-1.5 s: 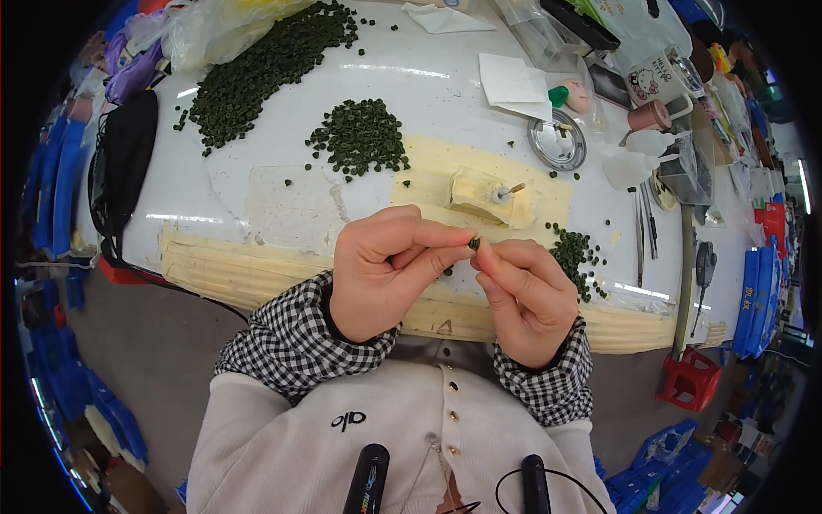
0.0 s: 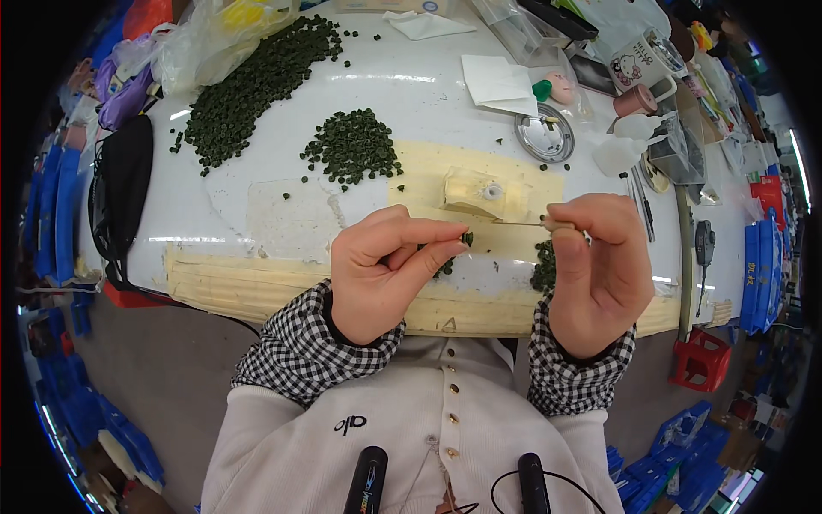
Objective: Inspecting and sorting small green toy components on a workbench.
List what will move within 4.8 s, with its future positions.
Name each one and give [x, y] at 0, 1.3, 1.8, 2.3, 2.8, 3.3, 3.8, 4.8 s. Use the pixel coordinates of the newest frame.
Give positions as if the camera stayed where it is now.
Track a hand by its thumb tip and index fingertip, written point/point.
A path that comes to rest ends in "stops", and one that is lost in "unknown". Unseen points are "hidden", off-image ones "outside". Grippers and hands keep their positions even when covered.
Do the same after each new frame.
small dark green toy component: [467, 238] [464, 236] [411, 247] hidden hidden hidden hidden hidden
thin needle applicator with brown handle: [534, 224] [512, 184] [508, 190] stops
small dark green toy component: hidden hidden hidden hidden hidden hidden [447, 237] [463, 252]
left hand: [451, 254]/[457, 226] [446, 251]/[451, 227] [394, 258]/[403, 242] [322, 202]/[329, 174] [363, 191]/[394, 209] [407, 213]/[439, 202] [429, 237]/[453, 221] [443, 251]/[466, 239]
right hand: [550, 219]/[556, 204] [526, 183]/[535, 176] [582, 239]/[589, 226] [545, 248]/[551, 244] [516, 264]/[522, 251] [511, 268]/[512, 255] [516, 270]/[514, 260] [506, 279]/[501, 249]

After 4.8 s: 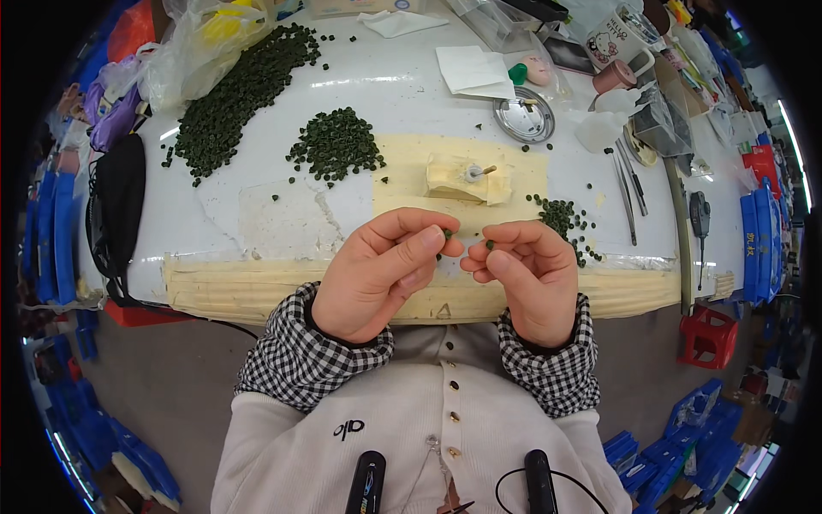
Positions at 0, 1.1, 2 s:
small dark green toy component: [447, 235] [473, 246] [462, 234]
left hand: [427, 235]/[449, 222] [458, 254]/[464, 240] [453, 240]/[457, 227]
right hand: [493, 259]/[486, 229] [477, 253]/[486, 231] [468, 257]/[471, 219]

